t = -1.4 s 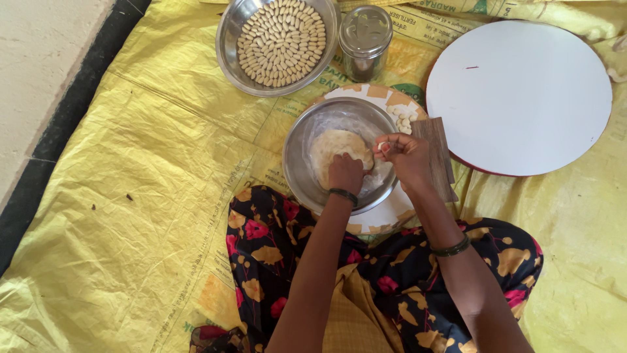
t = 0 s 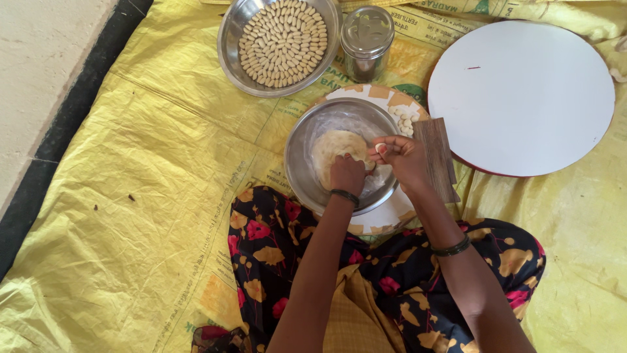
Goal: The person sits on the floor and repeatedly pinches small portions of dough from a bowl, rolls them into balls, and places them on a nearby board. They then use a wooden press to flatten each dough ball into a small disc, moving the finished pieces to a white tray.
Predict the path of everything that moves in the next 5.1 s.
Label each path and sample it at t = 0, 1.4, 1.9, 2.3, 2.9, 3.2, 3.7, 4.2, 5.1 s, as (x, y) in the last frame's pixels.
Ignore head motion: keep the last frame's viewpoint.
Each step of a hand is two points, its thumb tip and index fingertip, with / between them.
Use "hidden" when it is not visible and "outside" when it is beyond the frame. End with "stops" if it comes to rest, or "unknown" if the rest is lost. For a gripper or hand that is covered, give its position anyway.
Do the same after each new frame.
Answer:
left hand: (364, 170)/(356, 170) (369, 173)/(356, 172) (367, 173)/(356, 174) (357, 155)/(352, 147) (366, 150)/(368, 151) (363, 147)/(368, 150) (366, 149)/(370, 151) (361, 160)/(357, 157) (358, 171)/(357, 170)

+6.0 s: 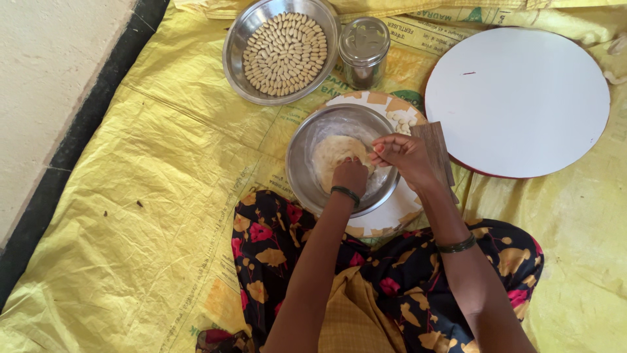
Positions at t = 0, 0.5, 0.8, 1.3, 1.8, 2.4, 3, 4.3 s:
small steel mixing bowl: (344, 161) (344, 161) (344, 161) (344, 161) (345, 164) (314, 147) (312, 142) (258, 146)
large lump of dough: (340, 158) (340, 158) (340, 158) (340, 158) (342, 160) (314, 148) (312, 143) (263, 152)
small dough piece: (376, 148) (407, 131) (419, 128) hidden hidden hidden hidden hidden
left hand: (358, 177)/(359, 175) (358, 178)/(359, 175) (355, 178)/(354, 174) (359, 182)/(355, 161) (360, 180)/(354, 158) (339, 165)/(333, 155) (342, 178)/(340, 156) (292, 163)/(286, 148)
right hand: (379, 148)/(374, 143) (412, 129)/(407, 129) (422, 125)/(423, 126) (412, 128)/(412, 122) (385, 154)/(394, 158) (356, 152)/(356, 154) (403, 149)/(402, 126) (405, 152)/(398, 132)

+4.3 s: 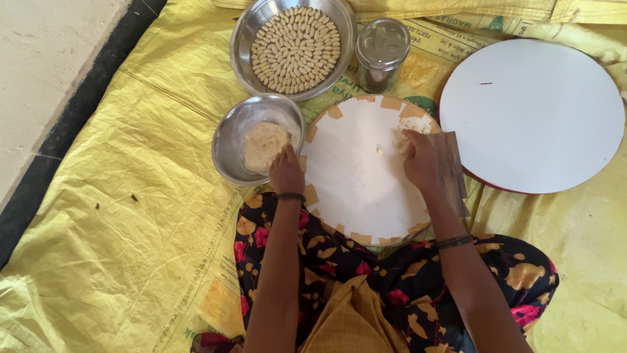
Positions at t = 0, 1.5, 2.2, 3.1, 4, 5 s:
small steel mixing bowl: (259, 139) (271, 144) stops
large lump of dough: (265, 147) (277, 151) stops
ridged wooden shaping board: (449, 172) (346, 175) (366, 165) stops
small dough piece: (379, 150) (378, 155) (387, 157) (361, 156) (365, 160) (371, 161)
left hand: (293, 159)/(287, 142) (333, 174)/(332, 173) (363, 173)/(350, 155) (358, 168)/(352, 152) (361, 172)/(354, 155) (362, 175)/(355, 159)
right hand: (413, 154)/(407, 132) (378, 161)/(380, 155) (390, 160)/(389, 157) (364, 162)/(365, 158) (369, 166)/(376, 162) (374, 165)/(383, 162)

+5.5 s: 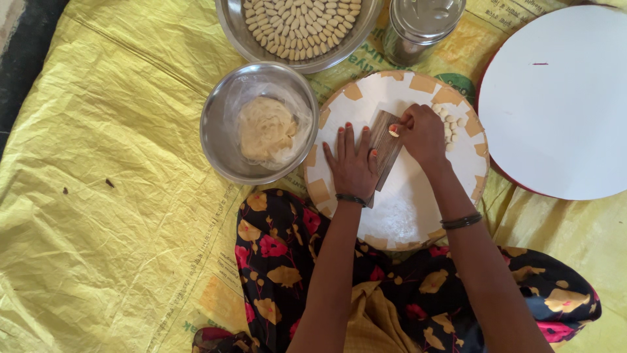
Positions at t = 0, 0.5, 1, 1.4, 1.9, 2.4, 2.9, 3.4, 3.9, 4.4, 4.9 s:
small dough piece: (394, 133) (398, 127) (405, 122) (504, 129) (502, 130) stops
small dough piece: hidden hidden hidden hidden hidden (444, 142) (401, 139) (379, 147) (380, 146) (383, 145) (386, 142)
right hand: (392, 129)/(404, 124) (407, 117)/(405, 115) (405, 124)/(408, 117) (498, 128)/(499, 121) (477, 131)/(476, 124) (445, 142)/(456, 137) (402, 137)/(406, 130) (381, 146)/(381, 141) (380, 145)/(389, 142) (382, 141)/(393, 139) (384, 138)/(395, 135)

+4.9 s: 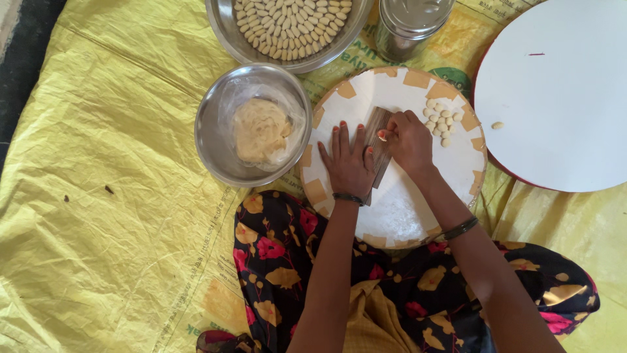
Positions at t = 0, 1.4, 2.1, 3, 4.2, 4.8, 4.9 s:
small dough piece: (382, 138) (388, 125) (439, 112) (486, 109) (488, 120) stops
right hand: (380, 133)/(391, 131) (395, 119)/(394, 116) (432, 112)/(437, 103) (490, 114)/(483, 106) (374, 140)/(377, 137) (374, 141)/(382, 135) (374, 142)/(384, 134)

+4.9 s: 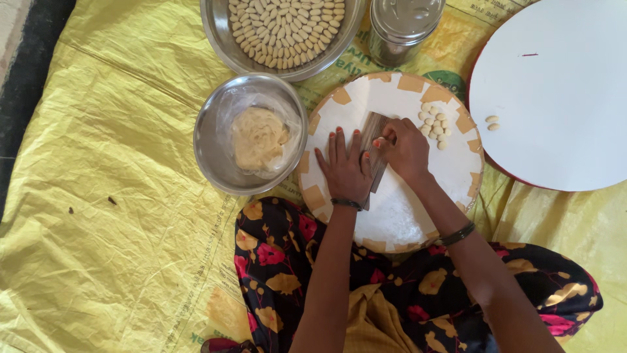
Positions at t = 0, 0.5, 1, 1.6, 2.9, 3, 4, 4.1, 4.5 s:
small dough piece: (377, 145) (379, 141) (382, 137) (385, 131) (396, 116) (437, 96) (485, 111) stops
right hand: (376, 144)/(386, 136) (376, 139)/(390, 135) (380, 132)/(393, 129) (383, 125)/(396, 120) (400, 119)/(401, 114) (443, 104)/(435, 91) (452, 117)/(453, 114) (444, 120)/(442, 119) (447, 121)/(444, 120)

